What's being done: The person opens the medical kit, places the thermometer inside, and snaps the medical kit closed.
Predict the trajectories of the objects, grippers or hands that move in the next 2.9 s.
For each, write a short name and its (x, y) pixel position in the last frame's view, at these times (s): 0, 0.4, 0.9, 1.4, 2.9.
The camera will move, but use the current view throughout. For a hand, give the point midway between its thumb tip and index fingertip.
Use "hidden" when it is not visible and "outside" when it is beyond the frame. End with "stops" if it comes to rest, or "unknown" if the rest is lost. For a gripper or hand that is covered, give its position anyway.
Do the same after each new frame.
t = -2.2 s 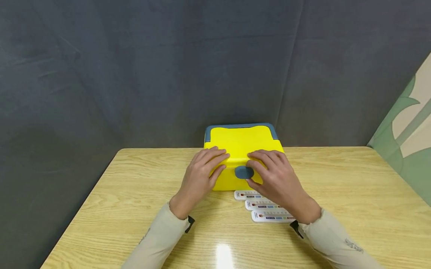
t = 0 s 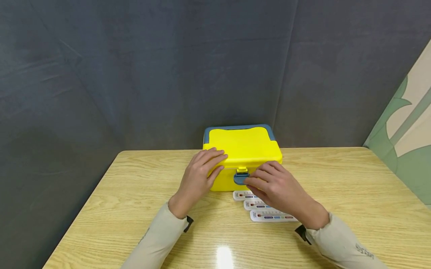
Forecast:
left hand: (230, 163) (230, 163) (226, 164) (214, 162) (215, 163)
right hand: (250, 186) (250, 187) (258, 176) (284, 157) (279, 160)

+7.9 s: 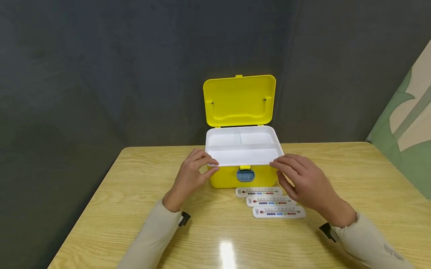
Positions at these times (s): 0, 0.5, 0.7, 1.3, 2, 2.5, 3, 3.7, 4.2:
white thermometer case: (279, 212) (279, 212) (279, 212) (278, 213) (277, 214) (277, 214) (278, 214) (279, 201) (278, 198)
right hand: (279, 170) (275, 212) (276, 218) (275, 217) (278, 216) (279, 217) (280, 215) (278, 201) (278, 199)

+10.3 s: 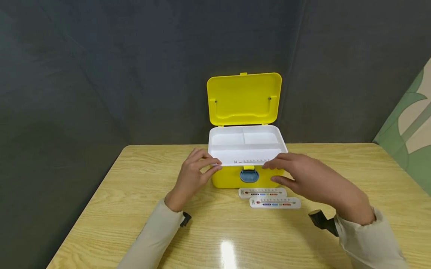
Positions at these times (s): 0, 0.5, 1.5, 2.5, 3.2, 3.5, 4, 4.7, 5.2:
white thermometer case: (275, 203) (275, 203) (271, 203) (269, 206) (268, 207) (266, 204) (262, 202) (260, 199) (260, 198)
right hand: (273, 177) (274, 208) (276, 210) (278, 211) (274, 210) (272, 208) (267, 204) (264, 201) (263, 200)

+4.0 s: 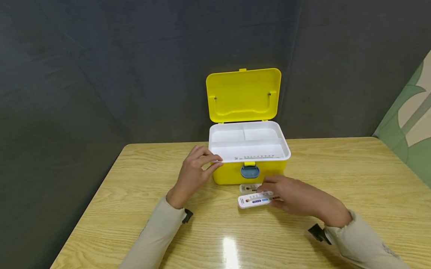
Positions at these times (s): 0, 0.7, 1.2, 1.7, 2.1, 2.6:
white thermometer case: (263, 198) (261, 195) (261, 194) (262, 187) (263, 183) (265, 180)
right hand: (268, 200) (265, 197) (264, 196) (267, 191) (269, 185) (273, 183)

